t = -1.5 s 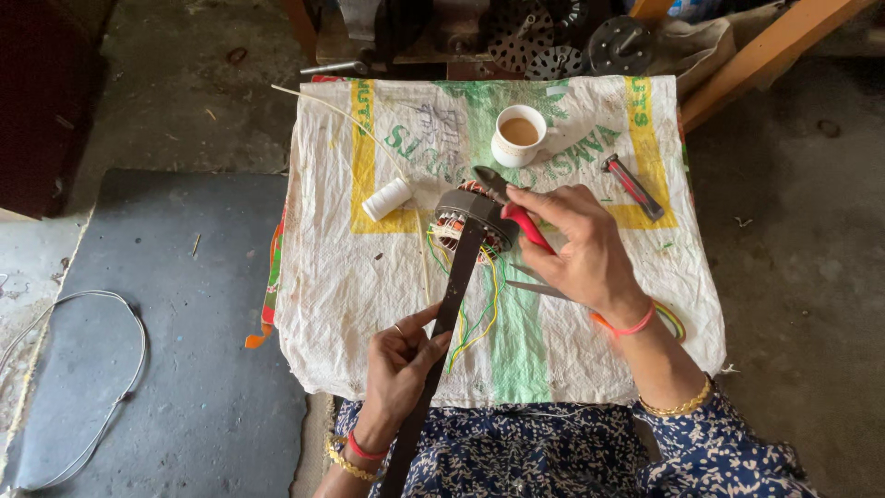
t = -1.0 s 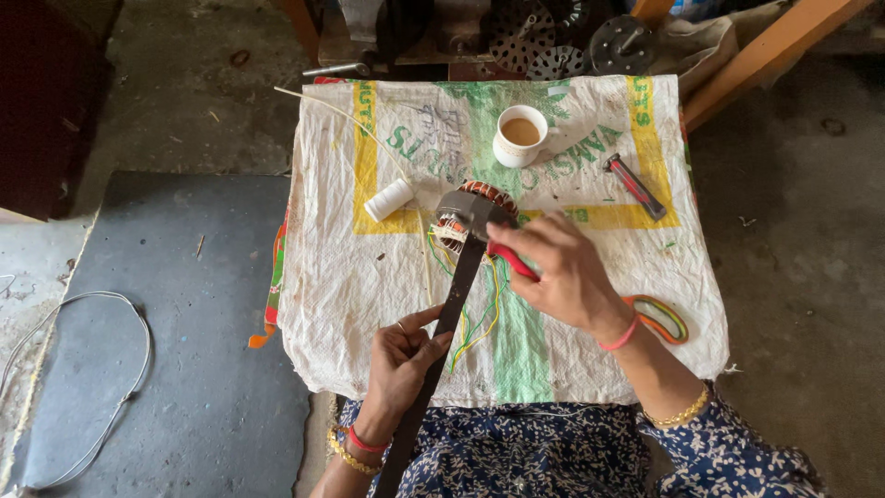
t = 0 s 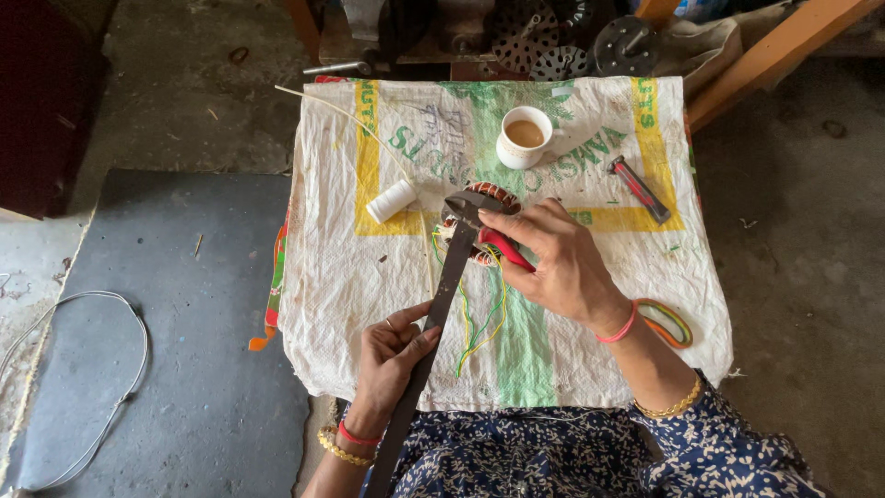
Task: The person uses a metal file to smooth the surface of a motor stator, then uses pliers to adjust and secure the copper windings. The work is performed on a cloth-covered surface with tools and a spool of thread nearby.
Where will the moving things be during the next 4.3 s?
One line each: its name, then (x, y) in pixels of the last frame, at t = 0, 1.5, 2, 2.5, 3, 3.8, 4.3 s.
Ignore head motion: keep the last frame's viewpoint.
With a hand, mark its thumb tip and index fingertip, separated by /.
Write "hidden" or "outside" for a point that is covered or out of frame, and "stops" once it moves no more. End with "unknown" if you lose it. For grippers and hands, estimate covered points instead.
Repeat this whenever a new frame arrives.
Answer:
long flat metal file: (422, 360) (409, 351) (411, 354) (449, 363) (452, 374) (451, 376) (462, 378)
motor stator with copper windings: (478, 221) (486, 224) (483, 232) (497, 228) stops
red-handled cutting pliers: (499, 241) hidden (591, 256) (591, 256) (579, 251) (576, 269) (606, 258)
left hand: (436, 333)/(435, 309) (411, 332)/(408, 307) (414, 334)/(412, 310) (455, 340)/(451, 337) (474, 341)/(475, 333) (474, 333)/(472, 332) (487, 345)/(490, 343)
right hand: (507, 259)/(488, 213) (497, 185)/(487, 178) (501, 239)/(494, 232) (533, 260)/(519, 253) (560, 268)/(580, 233) (571, 286)/(567, 247) (600, 279)/(605, 236)

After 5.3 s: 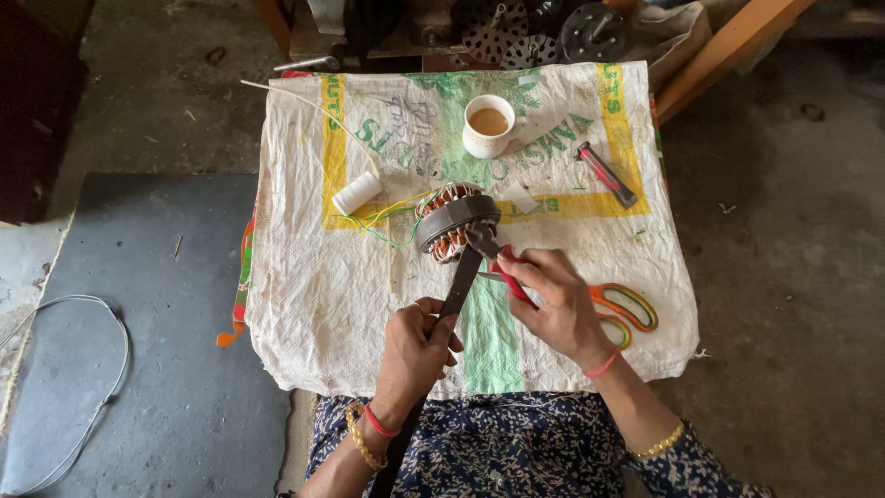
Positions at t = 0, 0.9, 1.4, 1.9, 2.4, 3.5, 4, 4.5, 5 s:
long flat metal file: (429, 362) (408, 372) (402, 379) (401, 379) (390, 364) (396, 369) (402, 365) (400, 365) (393, 369)
red-handled cutting pliers: (512, 277) (507, 282) (482, 274) (463, 271) (575, 247) (567, 253) stops
left hand: (453, 316)/(456, 315) (419, 332)/(428, 337) (420, 332)/(427, 338) (419, 331)/(428, 335) (399, 332)/(407, 335) (412, 336)/(417, 341) (417, 322)/(423, 326) (414, 325)/(419, 328) (407, 329)/(416, 331)
right hand: (514, 282)/(510, 249) (511, 300)/(511, 262) (498, 299)/(473, 265) (491, 299)/(456, 269) (574, 259)/(576, 226) (468, 257)/(468, 186) (479, 251)/(484, 195) (488, 241)/(506, 212) (465, 251)/(496, 221)

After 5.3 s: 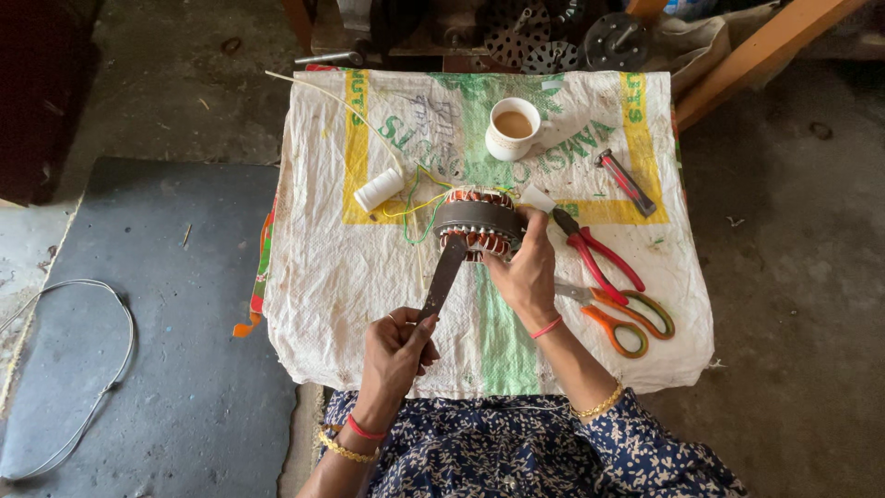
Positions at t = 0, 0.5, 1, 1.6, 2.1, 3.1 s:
long flat metal file: (411, 360) (427, 364) (434, 364) stops
red-handled cutting pliers: (592, 252) (592, 252) (578, 239) (507, 247) (565, 228) (516, 261)
left hand: (431, 316)/(434, 323) (447, 314)/(448, 325) (454, 310)/(455, 319) (454, 309)/(454, 322) (457, 314)/(457, 328) (461, 313)/(461, 324)
right hand: (484, 248)/(517, 213) (557, 267)/(601, 216) (579, 265)/(584, 226) (513, 271)/(499, 231) (569, 251)/(570, 206) (522, 274)/(502, 235)

